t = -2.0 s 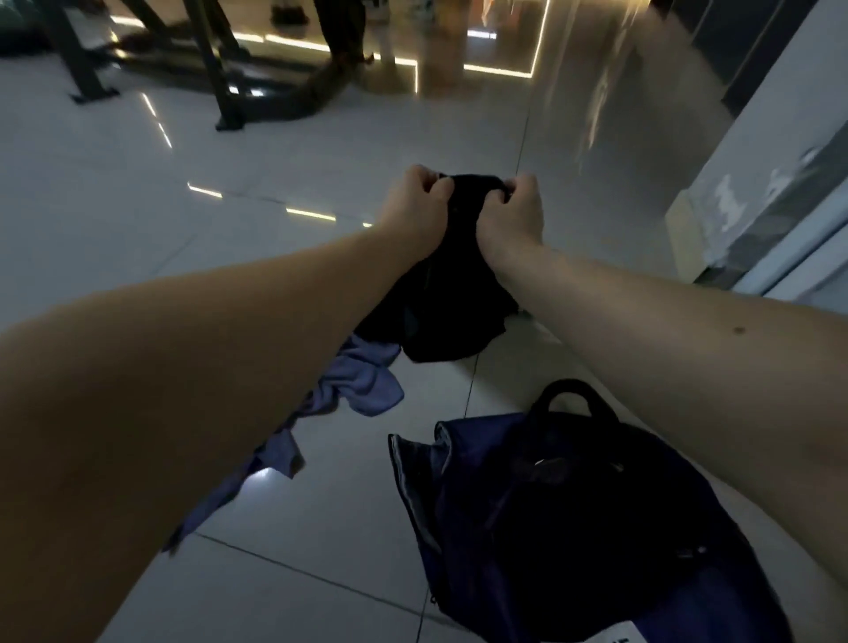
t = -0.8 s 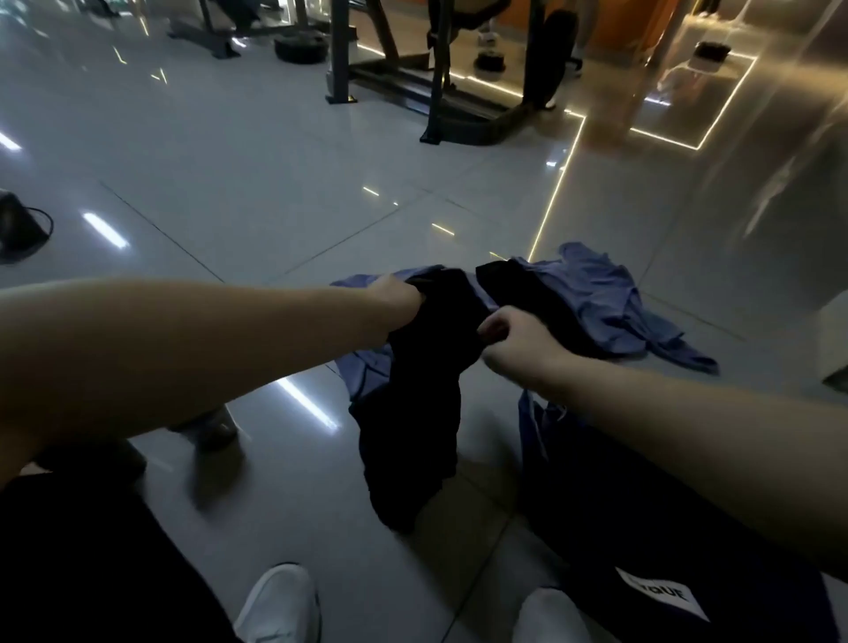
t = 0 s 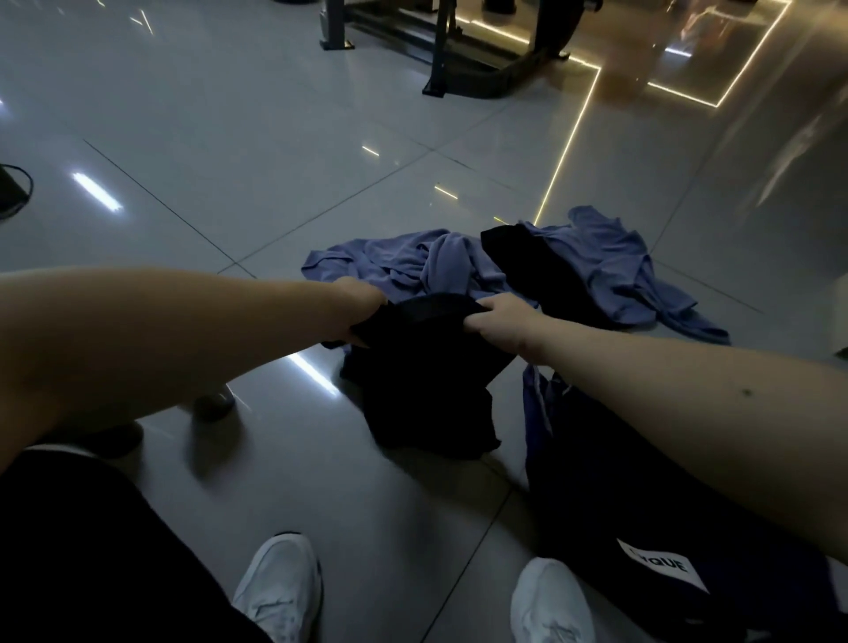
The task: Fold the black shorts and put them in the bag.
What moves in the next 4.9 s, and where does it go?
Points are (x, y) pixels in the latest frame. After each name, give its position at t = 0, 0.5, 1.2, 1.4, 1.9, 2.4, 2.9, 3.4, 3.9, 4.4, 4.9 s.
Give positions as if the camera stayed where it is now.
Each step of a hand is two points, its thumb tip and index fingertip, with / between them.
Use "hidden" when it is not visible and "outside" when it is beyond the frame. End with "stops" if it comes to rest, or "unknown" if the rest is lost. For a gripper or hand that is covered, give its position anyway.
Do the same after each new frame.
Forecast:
black shorts: (424, 375) (420, 377) (408, 347) (408, 332) (431, 358) (433, 372) (413, 306) (417, 286) (426, 305) (423, 295) (417, 258)
left hand: (386, 310)/(384, 314) (440, 342)/(442, 278) (391, 242)/(393, 252) (385, 230)/(394, 235) (401, 286)/(401, 242) (419, 273)/(416, 268) (387, 192)/(379, 177) (365, 191)/(342, 175) (340, 212)/(351, 184) (341, 198)/(341, 185) (310, 116)/(322, 106)
right hand: (466, 329)/(469, 323) (444, 316)/(448, 320) (450, 337)/(438, 323) (444, 336)/(433, 328) (465, 297)/(474, 297) (453, 326)/(464, 313) (497, 277)/(505, 274) (540, 207)/(528, 190) (506, 246)/(489, 215) (518, 215)/(497, 198) (515, 173)/(502, 156)

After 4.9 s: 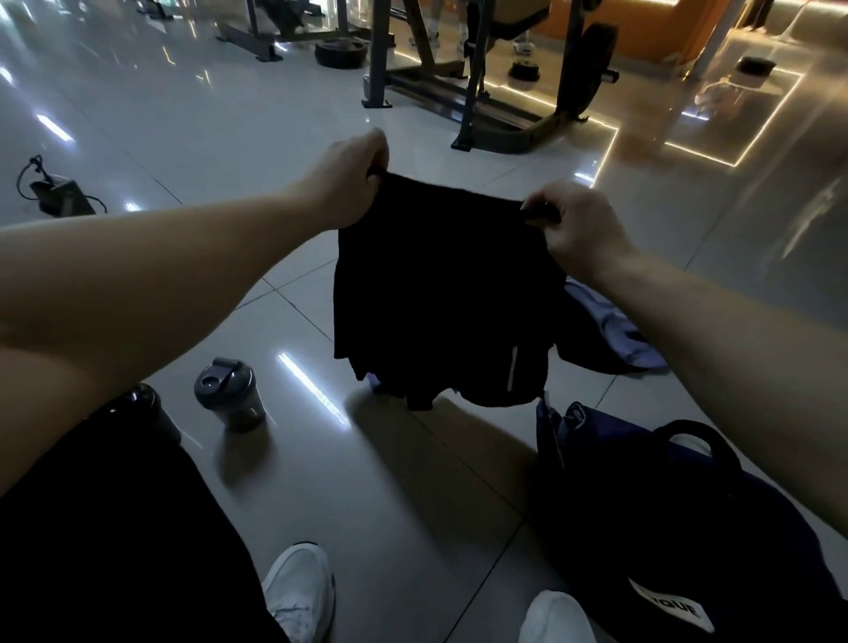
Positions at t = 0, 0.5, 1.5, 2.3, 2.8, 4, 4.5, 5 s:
black shorts: (447, 292) (443, 335) (445, 371) (442, 370) (439, 367) (444, 340) (461, 325) (464, 286)
left hand: (367, 173)/(377, 166) (372, 258)/(401, 227) (433, 282)/(423, 296) (439, 292)/(428, 285) (442, 272)/(428, 280) (489, 279)/(494, 267) (477, 291)/(459, 235) (447, 285)/(432, 273)
right hand: (534, 225)/(523, 211) (519, 271)/(505, 258) (496, 293)/(490, 286) (481, 317)/(486, 291) (499, 293)/(499, 292) (485, 244)/(468, 253) (509, 233)/(501, 231) (519, 202)/(515, 196)

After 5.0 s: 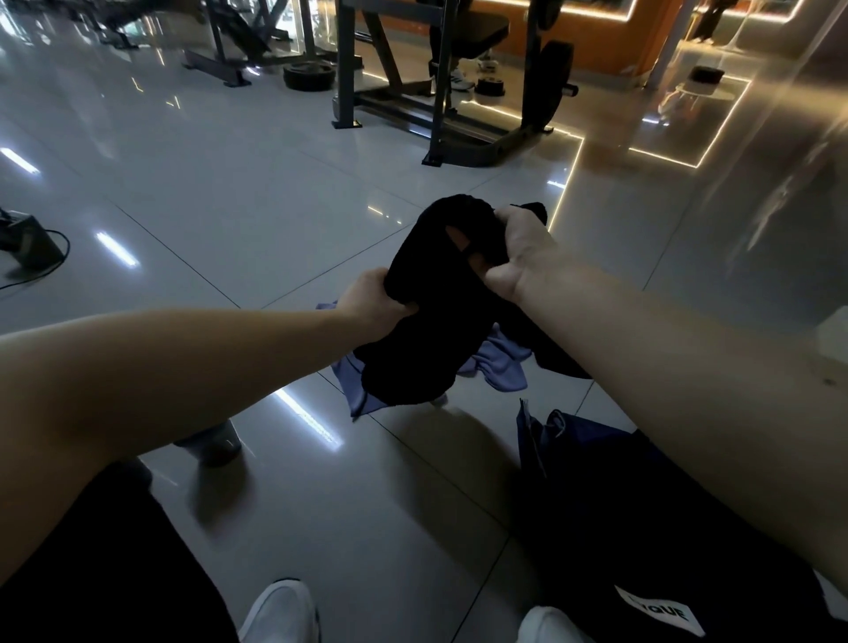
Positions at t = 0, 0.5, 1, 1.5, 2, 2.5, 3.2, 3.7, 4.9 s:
black shorts: (431, 305) (410, 338) (370, 316) (407, 433) (424, 481) (425, 485) (389, 475) (383, 476) (389, 489)
left hand: (415, 305)/(399, 293) (373, 311)/(372, 310) (328, 298)/(320, 285) (377, 477)/(394, 453) (402, 503)/(412, 481) (428, 508)/(428, 453) (375, 440)/(341, 438) (360, 452)/(347, 457) (369, 468)/(338, 474)
right hand: (477, 221)/(473, 216) (484, 276)/(481, 270) (450, 279)/(446, 278) (484, 436)/(482, 438) (510, 500)/(509, 492) (506, 501)/(510, 494) (391, 456)/(416, 458) (387, 465)/(400, 441) (412, 473)/(427, 469)

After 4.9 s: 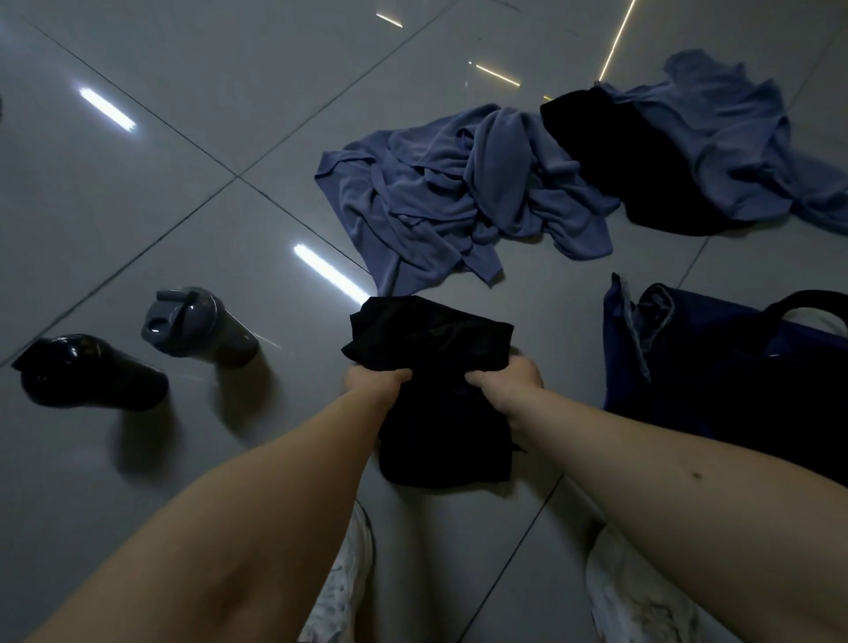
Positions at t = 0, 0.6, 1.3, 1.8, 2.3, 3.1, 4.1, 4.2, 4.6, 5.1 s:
black shorts: (437, 391) (438, 376) (464, 369) (752, 234) outside (806, 433) (694, 384) (694, 383) (673, 379) (679, 376)
navy LVQUE duffel bag: (735, 391) (735, 391) (735, 391) (735, 391) (755, 451) (729, 441) (661, 403) stops
left hand: (412, 369)/(375, 373) (432, 362)/(422, 348) (434, 297)/(445, 316) (701, 290)/(686, 316) (801, 409)/(799, 385) (735, 497)/(699, 459) (635, 405)/(649, 412) (629, 408)/(648, 412) (617, 427)/(629, 424) (627, 445)/(631, 435)
right hand: (466, 374)/(483, 365) (428, 339)/(451, 338) (444, 349)/(458, 338) (753, 324)/(761, 288) outside (847, 428)/(835, 397) (719, 410)/(689, 373) (708, 405)/(680, 374) (670, 407)/(645, 360) (695, 365)/(687, 351)

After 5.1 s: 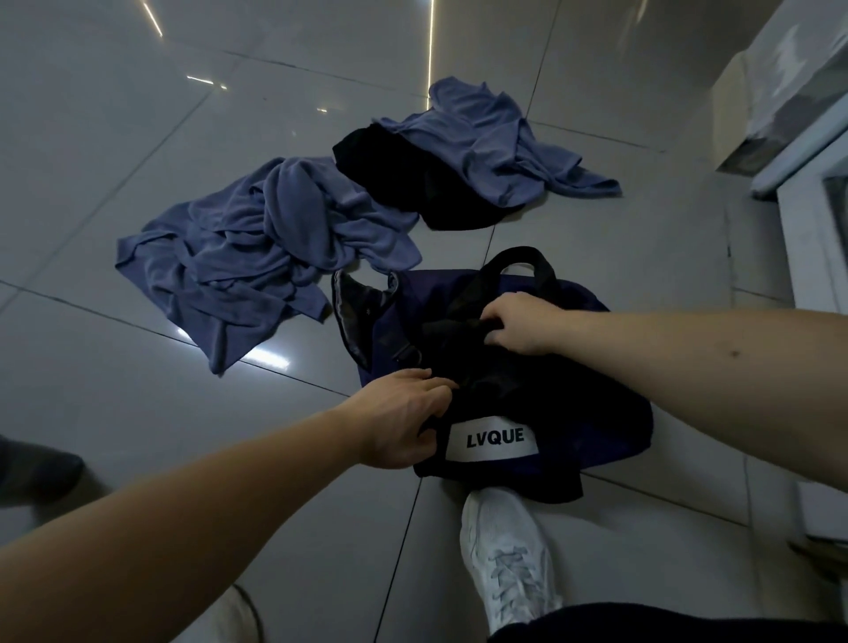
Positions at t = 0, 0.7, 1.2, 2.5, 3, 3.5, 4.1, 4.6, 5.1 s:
black shorts: (413, 179) (413, 179) (413, 179) (413, 179) (413, 179) (413, 179) (413, 179) (413, 179) (401, 166)
navy LVQUE duffel bag: (497, 378) (493, 374) (491, 373) (488, 381) (492, 377) (489, 381) (535, 379) (592, 392) (572, 369)
left hand: (432, 427)/(432, 418) (477, 447)/(470, 435) (461, 444)/(463, 433) (417, 323)/(422, 329) (438, 295)/(431, 298) (417, 343)/(400, 302) (493, 375)/(438, 328) (481, 324)/(462, 316) (393, 246)/(382, 235)
right hand: (480, 338)/(476, 328) (502, 385)/(487, 363) (497, 402)/(489, 375) (465, 406)/(431, 358) (463, 403)/(433, 358) (494, 352)/(472, 315) (600, 348)/(586, 295) (593, 274)/(591, 256) (453, 223)/(449, 205)

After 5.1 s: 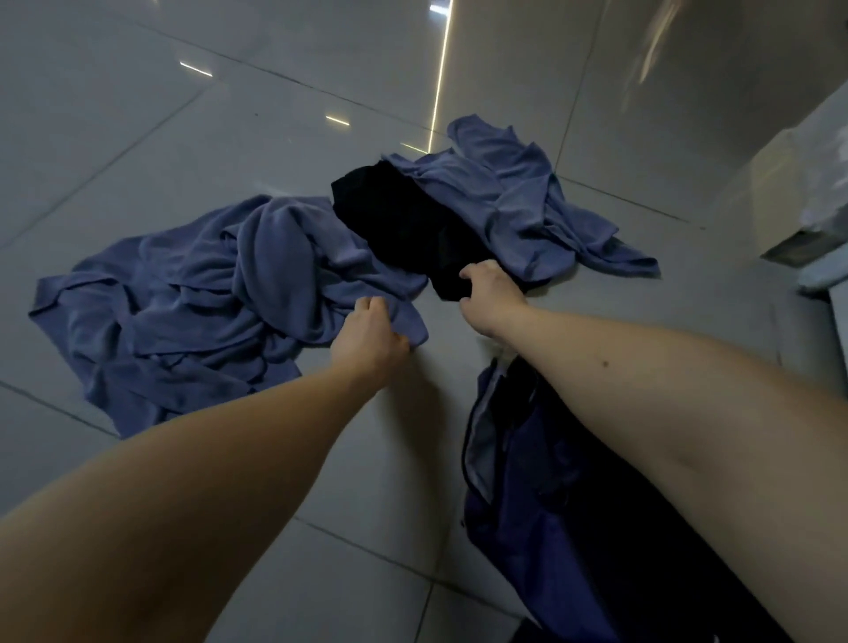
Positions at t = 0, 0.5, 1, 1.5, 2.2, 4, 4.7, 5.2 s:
black shorts: (413, 232) (396, 217) (411, 203) (220, 199) outside outside outside outside
left hand: (394, 329)/(380, 310) (405, 260)/(397, 278) (387, 122)/(368, 123) outside outside outside outside/(183, 558) (85, 496)/(106, 465)
right hand: (469, 299)/(464, 275) (423, 259)/(425, 263) (417, 251)/(424, 244) (279, 21)/(283, 131) (211, 587)/(137, 569) (313, 506)/(305, 507) (248, 424)/(229, 464) (235, 426)/(212, 462)

